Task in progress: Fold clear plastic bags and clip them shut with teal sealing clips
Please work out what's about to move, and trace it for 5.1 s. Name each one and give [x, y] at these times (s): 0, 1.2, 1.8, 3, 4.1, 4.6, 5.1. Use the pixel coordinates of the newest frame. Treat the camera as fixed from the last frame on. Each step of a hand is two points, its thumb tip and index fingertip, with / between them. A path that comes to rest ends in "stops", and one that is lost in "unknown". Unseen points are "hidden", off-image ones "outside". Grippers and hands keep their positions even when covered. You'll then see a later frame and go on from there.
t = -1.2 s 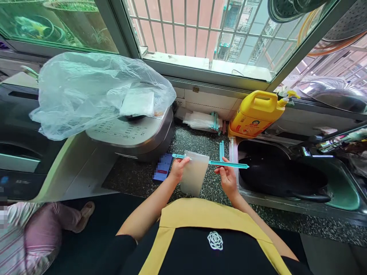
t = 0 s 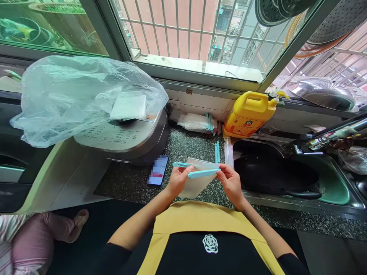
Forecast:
teal sealing clip: [202, 172] [202, 171] [206, 172] [205, 164] [198, 138] [198, 137] [203, 138]
clear plastic bag: [198, 180] [200, 185] [202, 176] [198, 171] [196, 158] [196, 157] [199, 150]
left hand: [196, 167]/[195, 174] [194, 176]/[196, 173] [191, 171]/[190, 168] [192, 166]/[191, 157] [193, 137]/[191, 138] [192, 134]/[190, 133] [197, 138]/[194, 137]
right hand: [217, 171]/[213, 167] [220, 172]/[218, 173] [225, 173]/[225, 175] [217, 167]/[217, 171] [201, 168]/[203, 167] [199, 196]/[202, 199] unknown

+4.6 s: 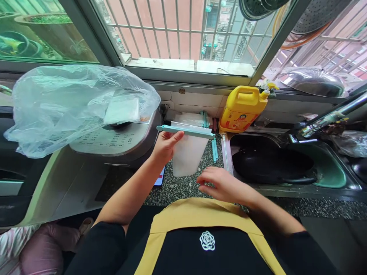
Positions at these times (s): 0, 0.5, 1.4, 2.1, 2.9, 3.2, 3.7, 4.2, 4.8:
teal sealing clip: [186, 132] [192, 134] [212, 115] [204, 119] stops
clear plastic bag: [188, 152] [192, 146] [196, 117] [191, 119] [184, 120] stops
clear plastic bag: [122, 109] [122, 109] [122, 109] [122, 109] [119, 111] [121, 110] [122, 110] [154, 101] [228, 110]
left hand: [184, 131]/[183, 131] [190, 135]/[188, 135] [184, 116]/[185, 118] [180, 118]/[177, 115] [112, 124]/[116, 126] [115, 125]/[120, 129] [121, 120]/[125, 124] [70, 133]/[72, 137] [184, 181]/[182, 184]

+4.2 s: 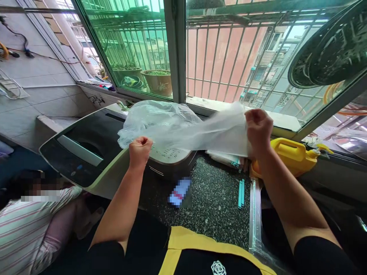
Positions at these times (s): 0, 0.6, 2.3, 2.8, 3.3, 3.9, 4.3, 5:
clear plastic bag: [206, 134] [269, 159] [248, 192] [251, 192] [261, 206] [277, 214] [239, 192] [242, 177]
left hand: [151, 141]/[151, 144] [206, 212]/[203, 215] [235, 144]/[233, 145] [222, 167]/[219, 172] [200, 193]/[198, 188] [239, 181]/[240, 175] [241, 167]/[239, 170] [221, 154]/[214, 161]
right hand: [245, 112]/[244, 116] outside [300, 204]/[302, 210] [307, 165]/[315, 173] [297, 184]/[305, 191] [324, 192]/[334, 202] [268, 186]/[275, 175] [287, 180]/[292, 186]

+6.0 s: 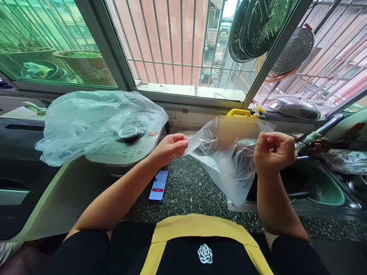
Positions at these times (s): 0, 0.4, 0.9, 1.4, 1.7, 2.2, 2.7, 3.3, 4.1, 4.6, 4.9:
clear plastic bag: [229, 153] [209, 154] [210, 153] [207, 153] [210, 152] [203, 143] [200, 159] [175, 153] [140, 180] [180, 154] [185, 149]
left hand: [191, 142]/[185, 147] [211, 136]/[203, 144] [210, 139]/[204, 146] [211, 141]/[210, 144] [206, 135]/[204, 136] [187, 123]/[188, 127] [178, 131]/[169, 134] [138, 128]/[137, 133] [137, 138]/[132, 143] [154, 101]/[153, 103] unknown
right hand: [259, 135]/[263, 138] [216, 159]/[217, 161] [217, 155]/[214, 151] [210, 156]/[204, 150] [215, 163]/[222, 144] [227, 171]/[231, 178] [217, 173]/[211, 177] [204, 168]/[202, 169] [186, 170]/[185, 175] [203, 191]/[201, 186] [206, 182]/[204, 186]

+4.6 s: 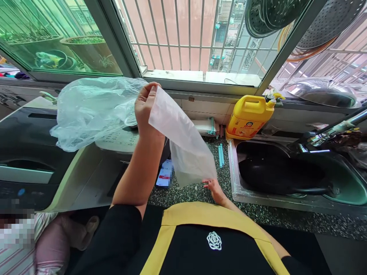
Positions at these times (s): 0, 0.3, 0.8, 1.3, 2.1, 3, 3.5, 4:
clear plastic bag: [185, 144] [190, 139] [200, 138] [203, 140] [213, 159] [207, 148] [203, 151] [212, 156]
right hand: [208, 181]/[207, 176] [211, 172]/[210, 176] [202, 165]/[224, 156] [223, 134]/[224, 126] [221, 133]/[228, 135] [257, 170]/[241, 174] [240, 168]/[238, 171] [238, 158]/[237, 161]

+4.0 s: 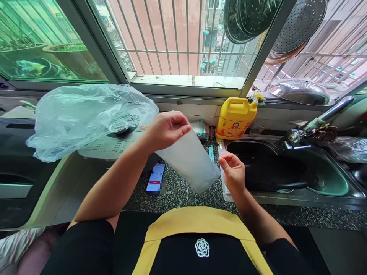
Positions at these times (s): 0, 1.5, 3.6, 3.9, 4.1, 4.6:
clear plastic bag: [190, 158] [179, 157] [200, 152] [188, 122] [181, 124] [189, 141]
left hand: [190, 127]/[187, 131] [167, 128]/[170, 130] [202, 138]/[201, 132] [178, 112]/[179, 117] [168, 106]/[171, 113] [179, 124]/[173, 102]
right hand: [219, 158]/[219, 161] [213, 130]/[217, 134] [199, 119]/[209, 117] [232, 121]/[229, 112] [207, 139]/[205, 127] [197, 140]/[201, 146]

